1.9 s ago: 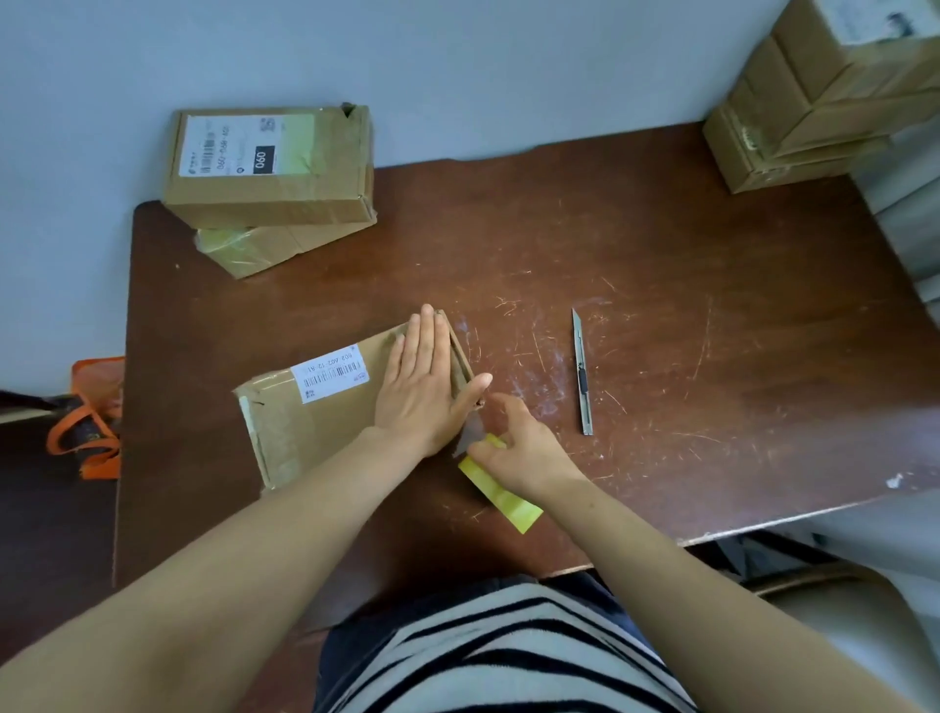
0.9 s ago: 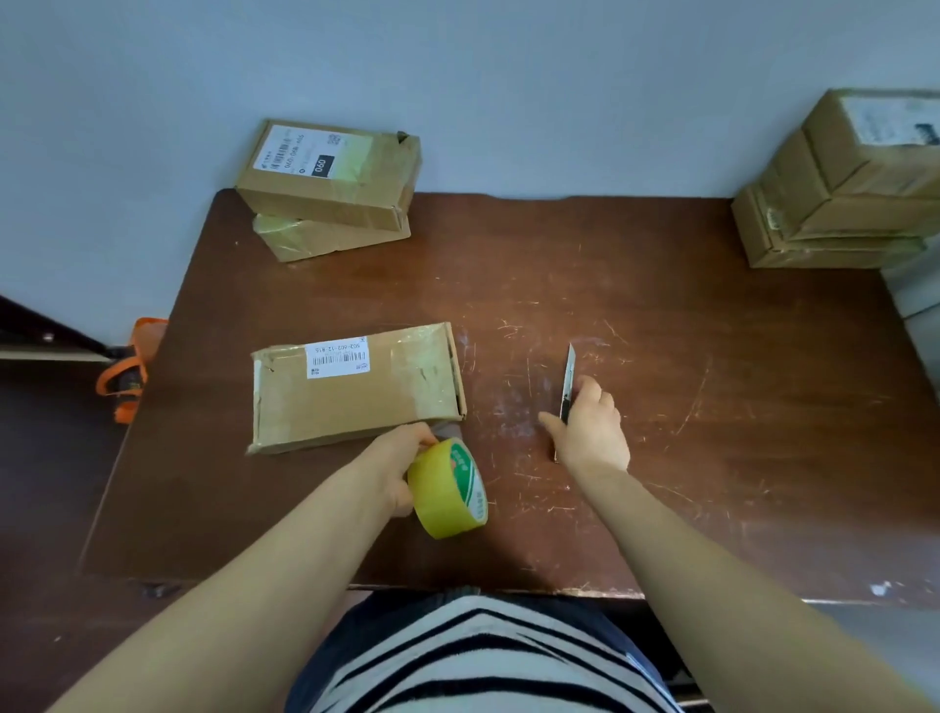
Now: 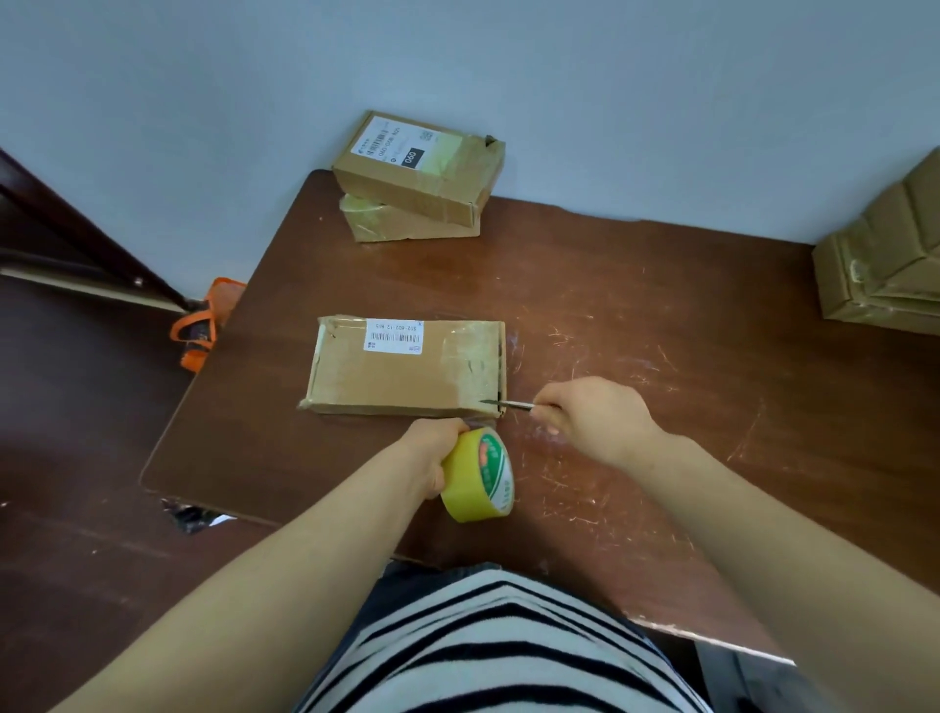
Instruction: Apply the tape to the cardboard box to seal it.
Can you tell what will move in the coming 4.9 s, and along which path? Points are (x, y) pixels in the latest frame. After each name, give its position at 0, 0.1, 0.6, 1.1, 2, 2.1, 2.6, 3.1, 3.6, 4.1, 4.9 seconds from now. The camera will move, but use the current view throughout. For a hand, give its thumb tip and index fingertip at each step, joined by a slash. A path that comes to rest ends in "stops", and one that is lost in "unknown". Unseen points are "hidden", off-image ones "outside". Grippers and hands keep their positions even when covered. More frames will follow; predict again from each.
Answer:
yellow packing tape roll: (477, 475) (477, 475) (474, 473) (474, 483) (449, 487) (450, 484) (446, 465) (441, 445) (439, 417) (518, 370) (543, 343)
silver utility knife: (529, 407) (519, 409) (497, 420) (574, 421) hidden hidden hidden hidden hidden (576, 428) (576, 428)
left hand: (476, 432)/(480, 440) (479, 433)/(481, 442) (470, 432)/(475, 440) (469, 437)/(473, 450) (446, 436)/(446, 451) (445, 433)/(445, 448) (444, 413)/(446, 423) (438, 394)/(440, 409) (441, 365)/(443, 364) (532, 328)/(506, 285) (553, 267)/(557, 294)
right hand: (529, 401)/(535, 416) (521, 400)/(528, 410) (520, 403)/(528, 419) (567, 396)/(574, 388) (472, 411)/(448, 370) (481, 418)/(449, 371) (489, 412)/(448, 369) (476, 390)/(455, 344) (492, 330)/(474, 328) (541, 308)/(536, 311) (572, 289)/(561, 273)

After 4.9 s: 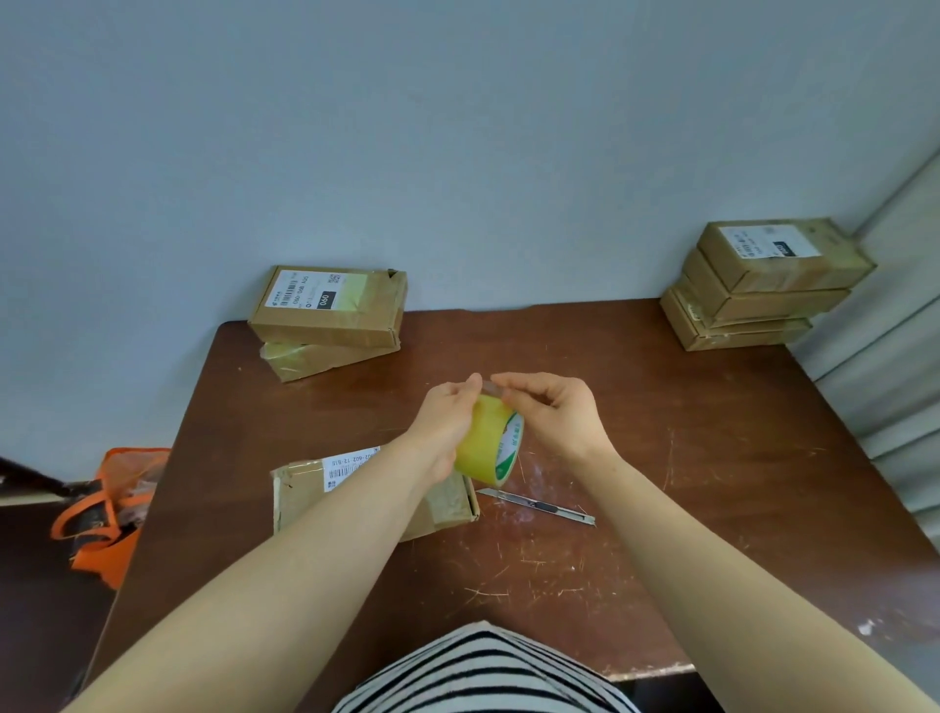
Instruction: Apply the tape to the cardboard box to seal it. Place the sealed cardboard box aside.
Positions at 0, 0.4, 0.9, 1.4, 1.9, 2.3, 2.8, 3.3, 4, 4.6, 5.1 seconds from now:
flat cardboard box with small barcode label: (367, 488) (367, 488) (367, 488) (367, 488) (367, 488) (367, 488) (367, 488) (367, 488) (384, 456) (525, 378) (645, 338)
yellow packing tape roll: (489, 438) (489, 442) (487, 444) (499, 454) (491, 425) (490, 379) (487, 387) stops
left hand: (480, 373)/(488, 393) (481, 405)/(501, 406) (508, 394)/(514, 394) (505, 398)/(516, 409) (479, 375)/(483, 402) (362, 410)/(338, 389) (343, 493)/(305, 475) (364, 504)/(311, 484) (311, 480)/(280, 490) (423, 355)/(437, 381) (570, 330)/(572, 324)
right hand: (502, 389)/(491, 381) (501, 392)/(492, 386) (511, 394)/(505, 395) (515, 402)/(516, 413) (469, 437)/(491, 420) (492, 394)/(485, 387) (410, 478)/(413, 425) (405, 523)/(419, 462) (478, 462)/(481, 453) (622, 401)/(622, 396) (762, 382)/(764, 361)

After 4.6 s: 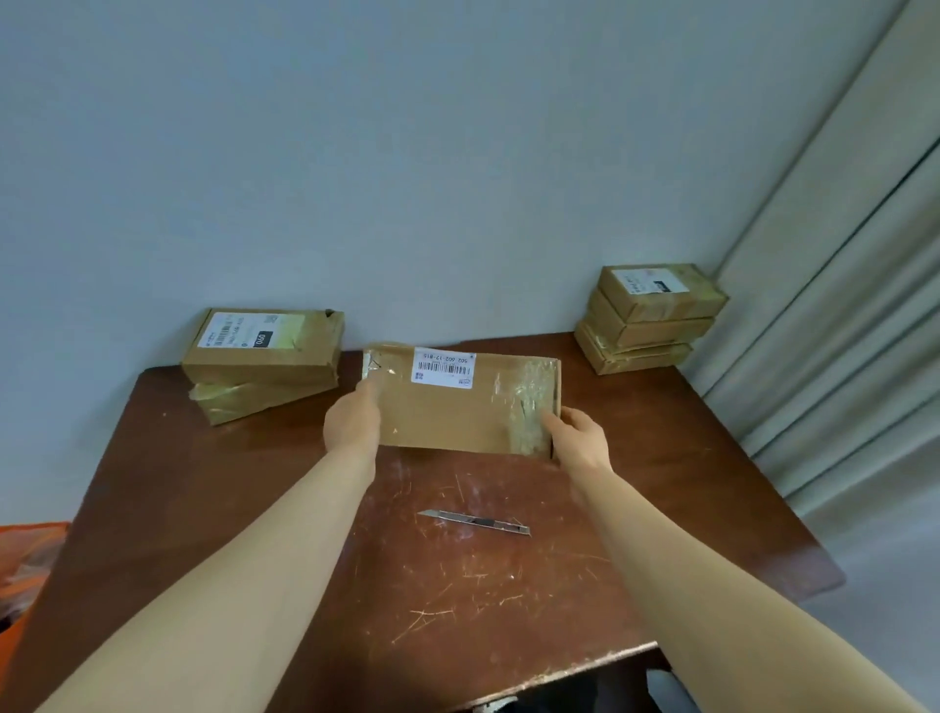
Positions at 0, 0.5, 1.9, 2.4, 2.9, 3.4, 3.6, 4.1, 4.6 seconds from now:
flat cardboard box with small barcode label: (461, 400) (563, 362) (631, 291) (630, 282) stops
flat cardboard box with large 090 label: (264, 345) (264, 345) (264, 345) (264, 345) (264, 345) (264, 345) (280, 342) (261, 468) (297, 554)
left hand: (366, 379)/(380, 403) (498, 353)/(499, 348) (637, 288)/(629, 277) (580, 316)/(557, 315) (337, 407)/(326, 400) (202, 460)/(208, 456) (194, 472)/(196, 483) (136, 458)/(108, 472) (243, 546)/(193, 519)
right hand: (544, 410)/(545, 408) (655, 390)/(656, 373) (748, 286)/(748, 286) (657, 311)/(635, 298) (429, 397)/(416, 395) (326, 353)/(337, 375) (316, 352)/(331, 367) (331, 461)/(334, 451) (379, 538)/(385, 533)

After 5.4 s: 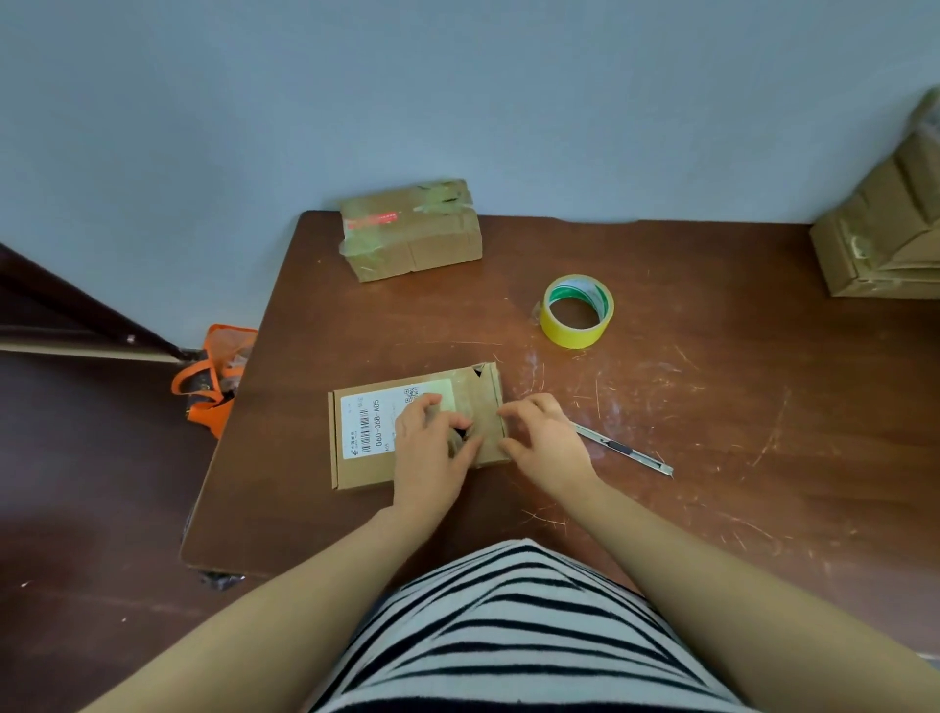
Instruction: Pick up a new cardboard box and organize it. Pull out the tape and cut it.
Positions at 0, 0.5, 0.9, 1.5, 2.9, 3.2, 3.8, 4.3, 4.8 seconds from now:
yellow packing tape roll: (576, 310) (576, 310) (576, 310) (576, 310) (576, 310) (576, 310) (577, 314) (529, 331) (546, 348)
left hand: (477, 436)/(466, 428) (461, 424)/(456, 435) (463, 424)/(447, 413) (457, 421)/(448, 410) (482, 396)/(476, 352) (484, 405)/(477, 359) (487, 407)/(484, 360) (516, 298)/(513, 292) (496, 284)/(499, 299)
right hand: (502, 439)/(499, 408) (481, 418)/(479, 411) (478, 424)/(479, 422) (488, 408)/(485, 400) (498, 411)/(483, 359) (497, 412)/(482, 366) (579, 335)/(569, 333) (541, 351)/(537, 355) (535, 318)/(536, 343)

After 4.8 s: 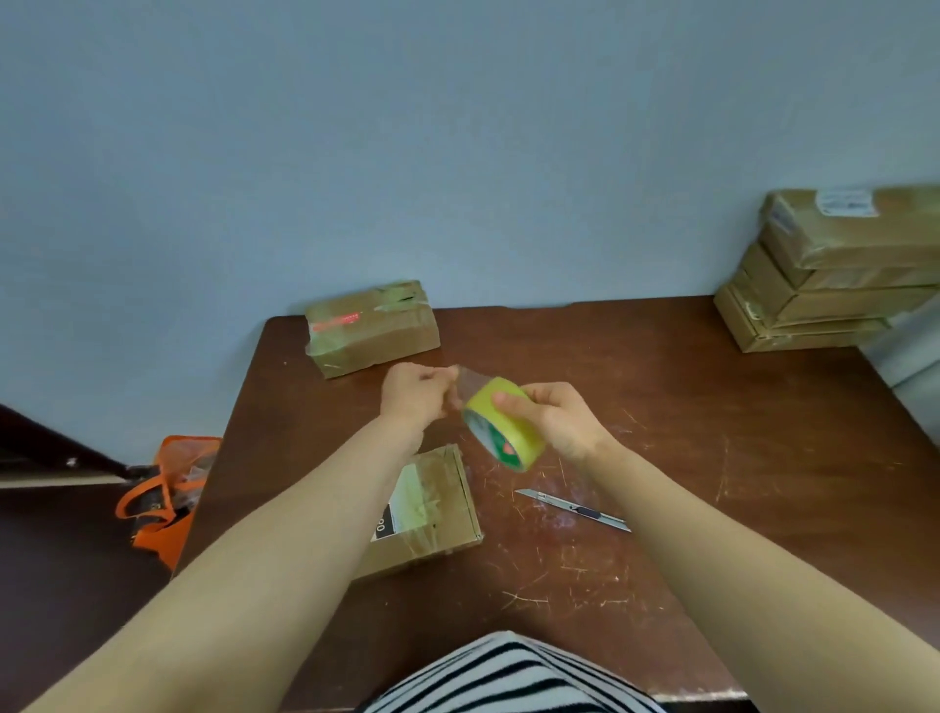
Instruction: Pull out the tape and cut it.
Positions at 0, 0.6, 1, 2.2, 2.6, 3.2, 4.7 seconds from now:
yellow packing tape roll: (504, 423) (529, 435) (595, 458) (672, 476) stops
silver utility knife: (577, 510) (577, 510) (577, 510) (577, 510) (596, 540) (583, 481) hidden
left hand: (454, 370)/(458, 384) (435, 360)/(430, 370) (433, 355)/(430, 364) (526, 450)/(516, 444) (524, 446)/(515, 448) (519, 438)/(520, 436) (406, 445)/(405, 452)
right hand: (491, 397)/(495, 420) (527, 437)/(527, 444) (575, 425)/(589, 453) (563, 503)/(585, 458) (598, 549)/(585, 523) (583, 491)/(579, 508) (457, 441)/(459, 449)

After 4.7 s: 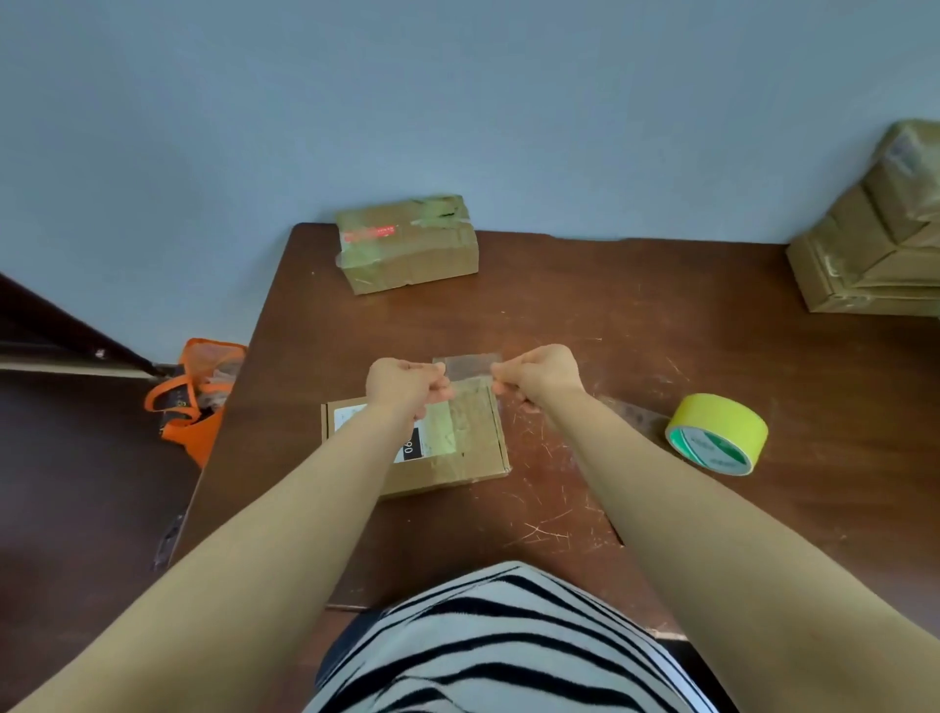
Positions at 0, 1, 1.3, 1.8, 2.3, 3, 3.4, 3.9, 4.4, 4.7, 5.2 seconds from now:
cut strip of clear tape: (468, 368) (472, 385) (472, 385) (474, 386) (467, 388) (472, 392) (474, 396) (474, 405) stops
left hand: (440, 372)/(440, 379) (445, 376)/(445, 385) (455, 384)/(441, 382) (453, 387)/(442, 379) (455, 389)/(439, 381) (466, 400)/(460, 382) (462, 395)/(455, 388) (466, 402)/(458, 365) (466, 404)/(456, 371) (456, 395)/(459, 376) (447, 404)/(457, 382)
right hand: (494, 373)/(497, 382) (498, 391)/(495, 399) (487, 391)/(491, 397) (485, 394)/(516, 370) (461, 425)/(476, 374) (484, 396)/(479, 380) (491, 392)/(479, 391) (484, 406)/(496, 382) (495, 395)/(504, 421) (482, 402)/(487, 394) (483, 402)/(487, 392)

